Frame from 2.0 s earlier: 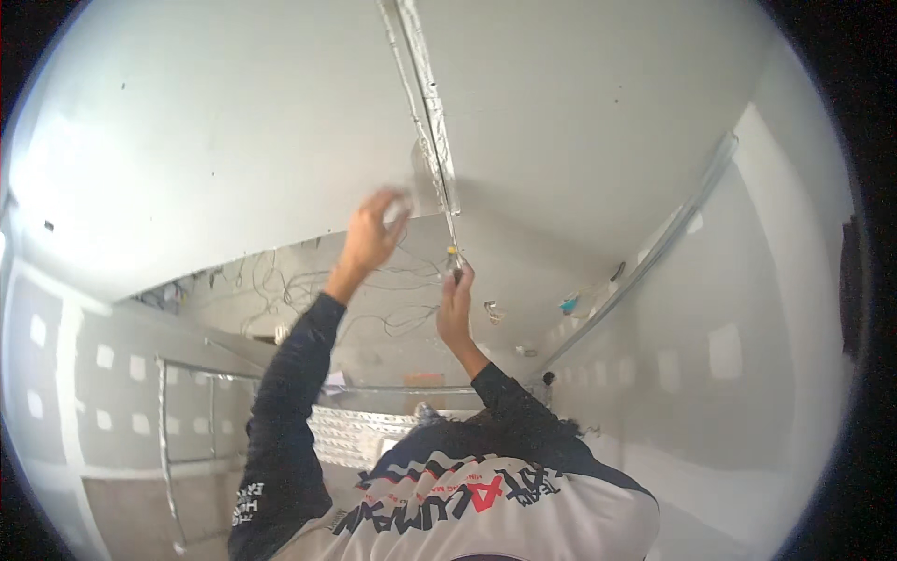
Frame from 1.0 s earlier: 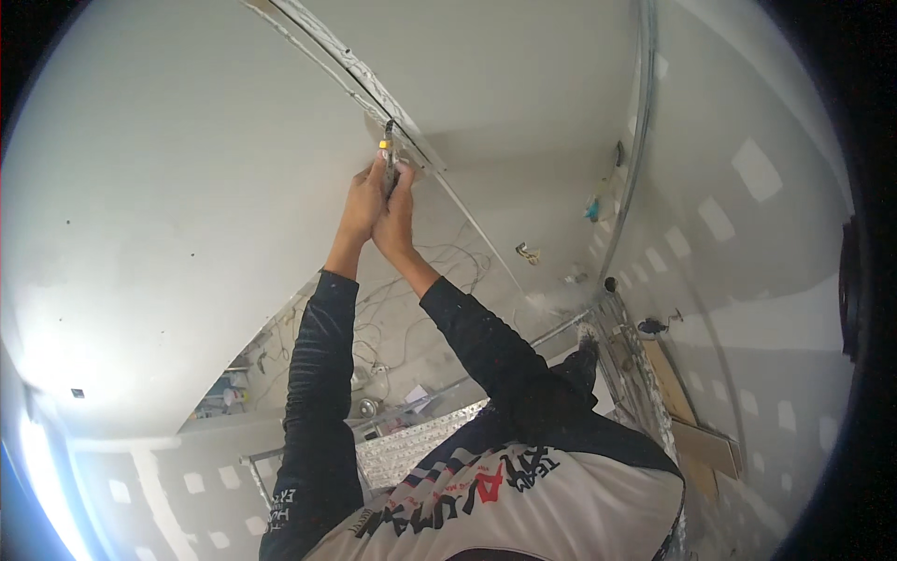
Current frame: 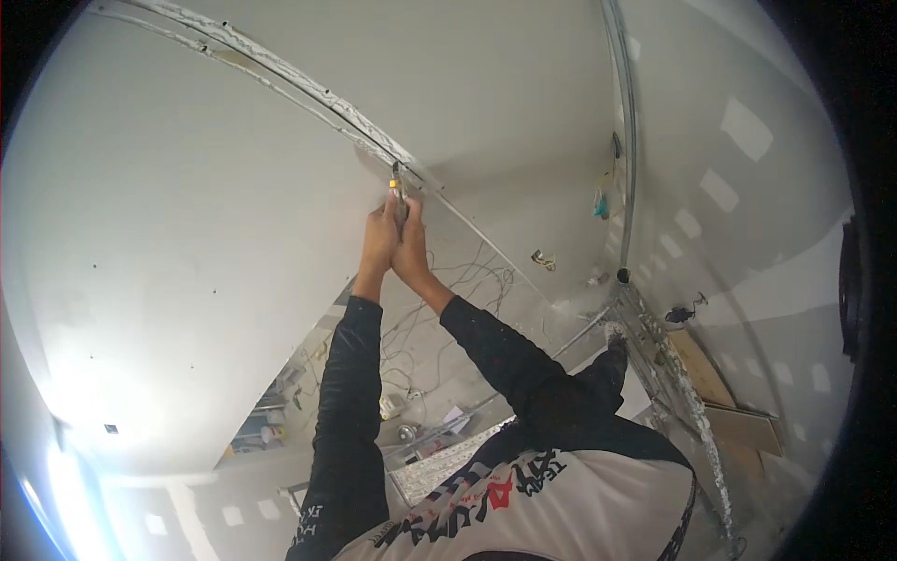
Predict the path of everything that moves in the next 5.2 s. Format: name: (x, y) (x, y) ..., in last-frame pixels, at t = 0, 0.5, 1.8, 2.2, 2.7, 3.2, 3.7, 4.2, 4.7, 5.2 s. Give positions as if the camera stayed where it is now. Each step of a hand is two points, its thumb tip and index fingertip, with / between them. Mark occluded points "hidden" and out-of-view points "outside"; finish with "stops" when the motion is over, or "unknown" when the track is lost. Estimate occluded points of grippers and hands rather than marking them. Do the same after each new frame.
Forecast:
utility knife with yellow tip: (397, 192) (412, 204) (413, 208) (426, 216) (422, 214) (429, 218) (509, 291) (581, 270) (586, 267) (582, 261)
left hand: (392, 187)/(404, 215) (411, 203)/(422, 225) (409, 206)/(423, 220) (423, 215)/(435, 226) (416, 211)/(428, 221) (425, 218)/(437, 230) (424, 205)/(403, 188) (412, 214)/(414, 180) (381, 187)/(374, 150) (348, 162)/(362, 122)
right hand: (385, 216)/(403, 196) (404, 227)/(420, 207) (405, 230)/(419, 208) (417, 236)/(430, 214) (408, 238)/(426, 216) (419, 244)/(435, 221) (498, 299)/(508, 279) (573, 280)/(578, 259) (582, 280)/(585, 260) (578, 272)/(579, 251)

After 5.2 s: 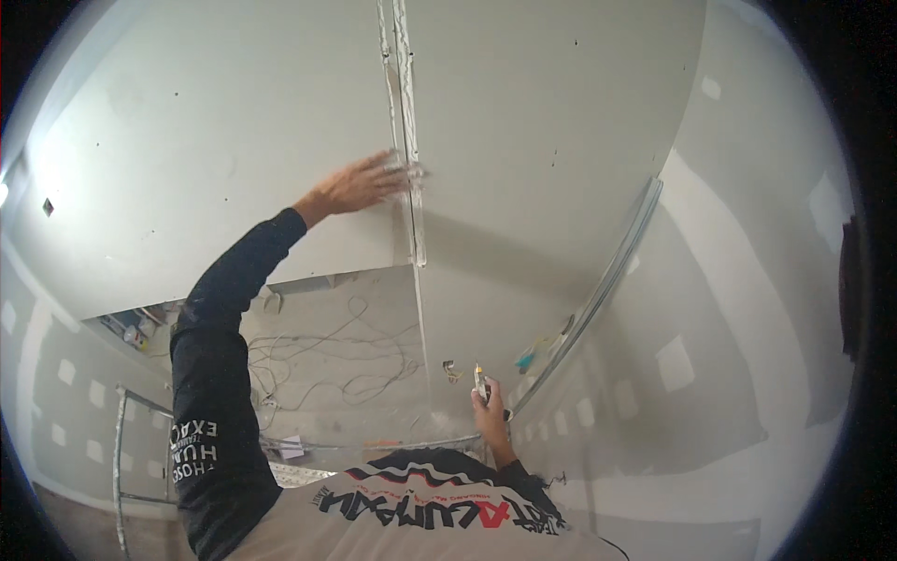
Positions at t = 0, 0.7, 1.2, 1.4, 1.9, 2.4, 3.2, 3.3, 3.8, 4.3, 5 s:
utility knife with yellow tip: (482, 384) (469, 205) (440, 88) (439, 82) (428, 87) (431, 98) (426, 161) (425, 168) (452, 186) (474, 370) (490, 398)
left hand: (385, 200)/(416, 184) (353, 92)/(366, 56) outside outside outside outside outside outside outside (396, 157)/(411, 120) (396, 259)/(420, 246)
right hand: (473, 390)/(485, 376) (464, 215)/(472, 193) (446, 93)/(443, 72) (441, 89)/(437, 71) (438, 98)/(426, 74) (440, 109)/(430, 86) (439, 170)/(429, 148) (439, 176)/(430, 155) (446, 200)/(452, 186) (465, 381)/(475, 363) (481, 408)/(498, 393)

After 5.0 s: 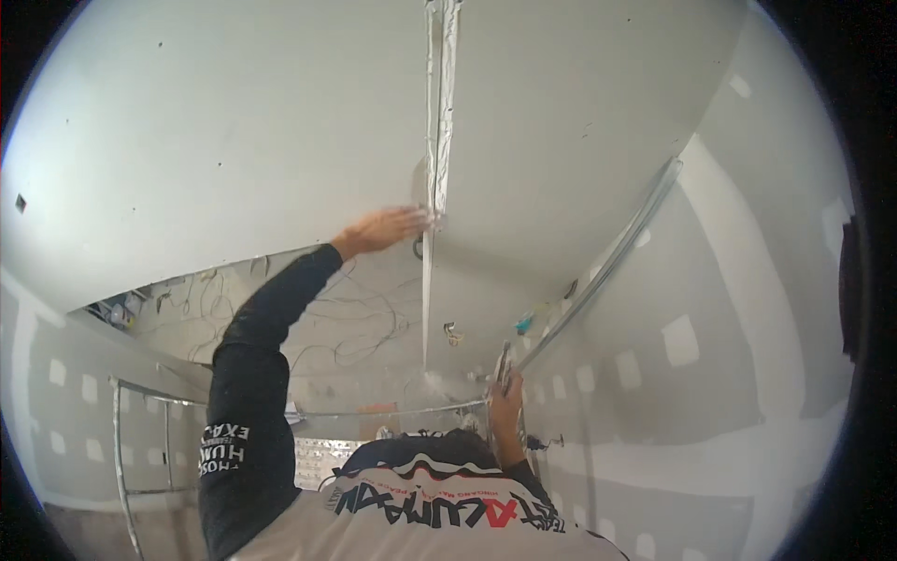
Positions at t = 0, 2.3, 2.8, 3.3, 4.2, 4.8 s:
utility knife with yellow tip: (503, 369) (497, 371) (535, 381) (465, 373) (390, 350) (400, 153)
right hand: (494, 379)/(511, 364) (484, 369)/(500, 359) (522, 379)/(534, 377) (457, 366)/(477, 365) (375, 349)/(395, 347) (379, 166)/(414, 151)

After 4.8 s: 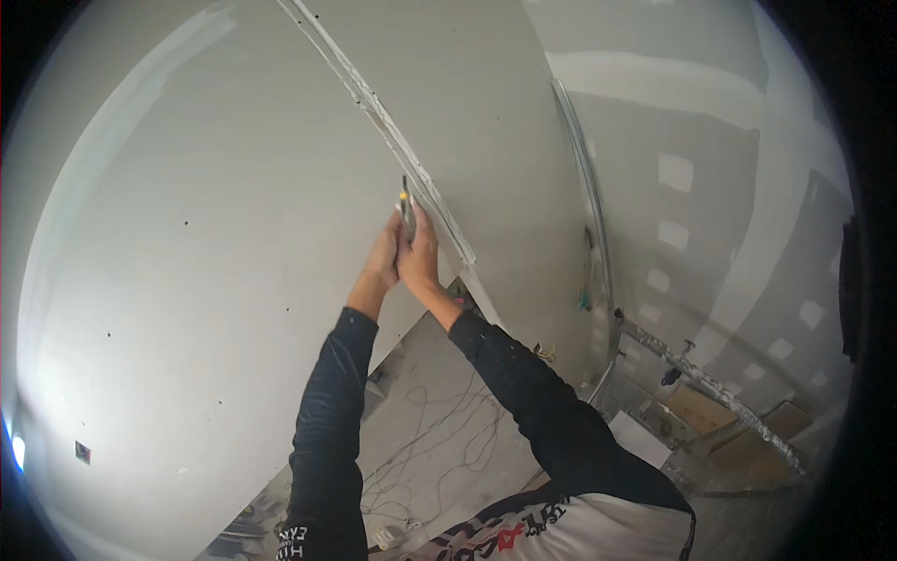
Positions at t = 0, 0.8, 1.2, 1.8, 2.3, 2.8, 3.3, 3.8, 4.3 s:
utility knife with yellow tip: (406, 208) (356, 114) (359, 120) (382, 148) (365, 131) (393, 164) (362, 132) (370, 134) (382, 151)
left hand: (398, 206)/(422, 215) (354, 117)/(349, 103) (361, 126)/(356, 114) (386, 152)/(379, 140) (369, 139)/(363, 127) (396, 173)/(390, 159) (365, 143)/(361, 129) (372, 140)/(366, 130) (380, 162)/(376, 149)
right hand: (401, 222)/(414, 197) (335, 141)/(351, 119) (344, 150)/(365, 122) (367, 178)/(390, 146) (355, 161)/(375, 132) (382, 192)/(403, 163) (353, 167)/(374, 130) (357, 169)/(381, 132) (366, 184)/(393, 150)

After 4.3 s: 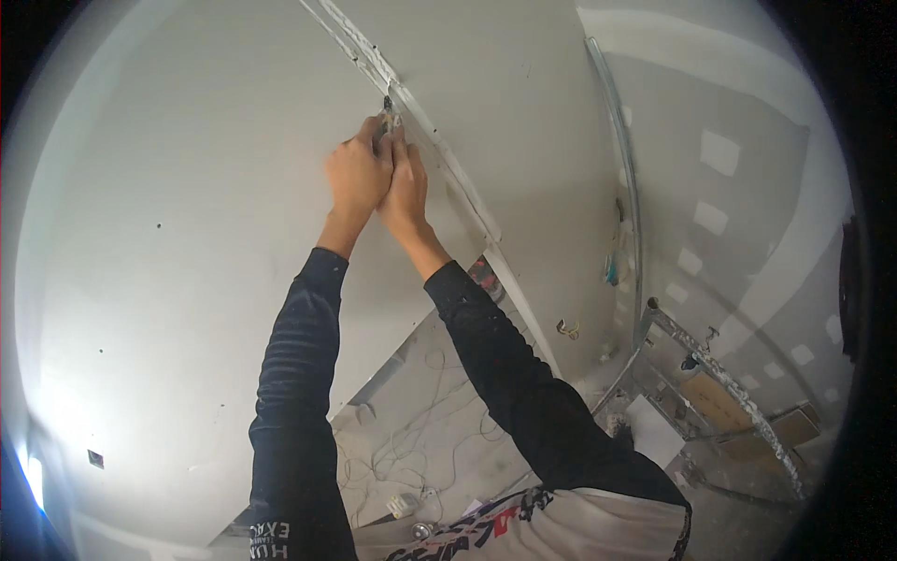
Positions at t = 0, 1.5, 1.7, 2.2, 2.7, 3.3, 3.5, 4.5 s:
utility knife with yellow tip: (388, 119) (398, 136) (407, 147) (408, 143) (457, 208) (430, 181) (411, 150) (415, 156)
left hand: (386, 133)/(382, 117) (398, 149)/(393, 133) (405, 154)/(400, 141) (409, 152)/(404, 136) (443, 187)/(433, 172) (430, 194)/(422, 173) (406, 168)/(404, 142) (411, 174)/(416, 153)
right hand: (371, 160)/(403, 118) (381, 173)/(411, 135) (388, 178)/(417, 143) (391, 176)/(421, 139) (448, 222)/(464, 199) (416, 201)/(446, 164) (383, 190)/(426, 145) (398, 192)/(429, 149)

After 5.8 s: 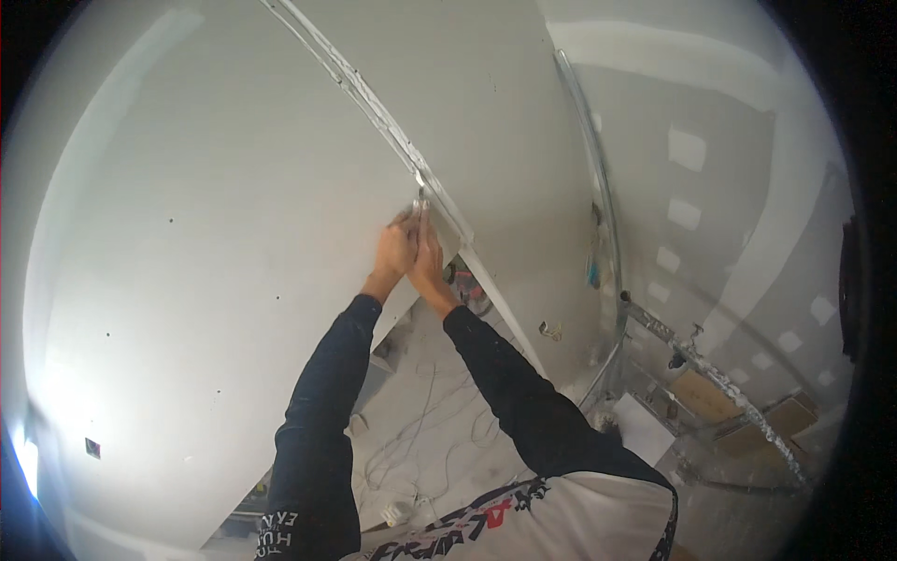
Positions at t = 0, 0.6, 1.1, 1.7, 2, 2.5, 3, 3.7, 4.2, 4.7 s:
utility knife with yellow tip: (419, 206) (424, 206) (412, 189) (425, 209) (433, 224) (537, 343) (579, 355) (608, 327) (618, 328) (639, 342)
left hand: (415, 219)/(419, 204) (424, 223)/(426, 212) (411, 206)/(412, 188) (425, 227)/(430, 213) (431, 238)/(434, 228) (409, 222)/(412, 191) (407, 180)/(404, 171) (386, 170)/(374, 146) (390, 173)/(385, 146) (391, 161)/(370, 136)
right hand: (400, 230)/(429, 194) (411, 232)/(437, 198) (398, 217)/(424, 184) (414, 235)/(439, 203) (420, 247)/(445, 218) (530, 349)/(541, 326) (575, 363)/(581, 341) (601, 334)/(605, 315) (614, 336)/(617, 321) (636, 349)/(639, 334)

